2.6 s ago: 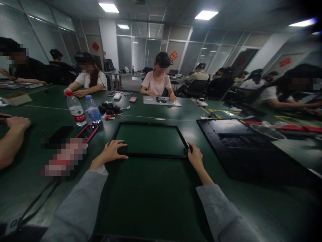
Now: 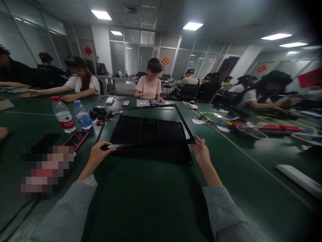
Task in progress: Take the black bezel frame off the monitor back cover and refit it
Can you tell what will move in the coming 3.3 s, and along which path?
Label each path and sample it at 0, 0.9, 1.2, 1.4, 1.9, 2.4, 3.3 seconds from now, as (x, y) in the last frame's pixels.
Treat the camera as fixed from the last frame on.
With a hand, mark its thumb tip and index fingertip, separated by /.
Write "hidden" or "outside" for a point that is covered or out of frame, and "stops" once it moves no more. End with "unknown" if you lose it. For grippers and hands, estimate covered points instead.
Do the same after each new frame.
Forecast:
black rectangular bezel frame: (149, 122) (151, 135) (148, 135) (144, 135) (143, 135) (143, 135) (141, 138)
black monitor back cover: (151, 136) (149, 137) (149, 137) (143, 136) (143, 136) (143, 136) (141, 139)
left hand: (115, 148)/(111, 145) (124, 153)/(123, 149) (122, 153)/(121, 150) (119, 150)/(116, 153) (105, 143)/(104, 139) (104, 144)/(103, 140) (103, 141)/(102, 141)
right hand: (202, 138)/(192, 136) (188, 150)/(191, 143) (184, 149)/(186, 142) (180, 147)/(181, 140) (179, 146)/(180, 139) stops

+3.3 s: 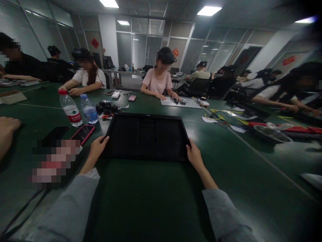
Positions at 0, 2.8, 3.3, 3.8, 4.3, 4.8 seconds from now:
black rectangular bezel frame: (147, 136) hidden (218, 125) (166, 130) (155, 131) (146, 136)
black monitor back cover: (147, 136) (246, 152) stops
left hand: (108, 137)/(107, 137) (103, 137)/(101, 138) (101, 136)/(102, 131) (111, 137)/(107, 130) (112, 136)/(109, 132) (109, 139)/(107, 138)

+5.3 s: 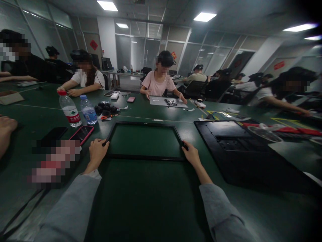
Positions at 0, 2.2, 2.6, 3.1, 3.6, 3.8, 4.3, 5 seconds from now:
black rectangular bezel frame: (145, 140) (158, 120) (153, 122) (156, 131) (155, 134) (155, 134) (155, 135) (149, 137)
black monitor back cover: (240, 151) (207, 137) (156, 131) (154, 135) (154, 135) (154, 135) (155, 136) (149, 138)
left hand: (108, 142)/(107, 141) (119, 144)/(115, 141) (120, 145)/(115, 142) (126, 149)/(124, 145) (127, 151)/(127, 147) (128, 151)/(127, 147) (117, 140)/(115, 135) (111, 138)/(109, 135)
right hand: (183, 147)/(182, 141) (215, 160)/(243, 162) (192, 146)/(196, 139) (192, 145)/(194, 138) (193, 147)/(194, 140) (192, 148)/(194, 141) (191, 147)/(192, 141) (186, 146)/(188, 140)

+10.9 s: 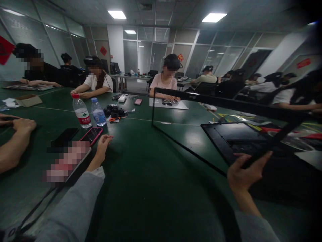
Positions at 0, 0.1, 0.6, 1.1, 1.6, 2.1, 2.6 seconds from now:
black rectangular bezel frame: (211, 131) (189, 133) (155, 142) (153, 143) stops
left hand: (113, 137)/(110, 137) (115, 137)/(112, 135) (116, 142)/(116, 142) (116, 143)/(114, 143) (116, 143)/(114, 143) (117, 143)/(114, 142) (129, 161)/(129, 144)
right hand: (240, 158)/(268, 153) (229, 153)/(249, 147) (196, 149)/(197, 144) (194, 152)/(192, 145) (194, 152)/(193, 145) (194, 152)/(193, 147) (198, 156)/(194, 149)

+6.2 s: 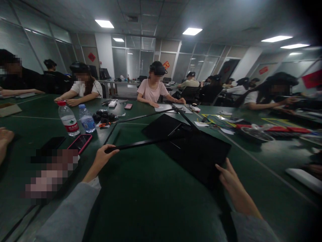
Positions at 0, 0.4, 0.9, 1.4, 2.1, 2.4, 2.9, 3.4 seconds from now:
black rectangular bezel frame: (151, 126) (151, 131) (155, 138) (155, 142) (146, 138) (146, 138) (146, 141) (149, 145)
black monitor back cover: (185, 143) (156, 142) (156, 142) (156, 142) (145, 139) (146, 138) (146, 141) (149, 145)
left hand: (118, 150)/(115, 148) (120, 152)/(116, 149) (127, 157)/(124, 153) (129, 164)/(125, 158) (108, 146)/(109, 142) (109, 146)/(108, 143) (109, 146)/(107, 143) (112, 147)/(109, 147)
right hand: (214, 162)/(222, 152) (195, 145)/(196, 142) (194, 148)/(195, 141) (195, 153)/(195, 146) (182, 145)/(182, 139) (184, 146)/(184, 139) (182, 145)/(183, 139) (185, 148)/(187, 141)

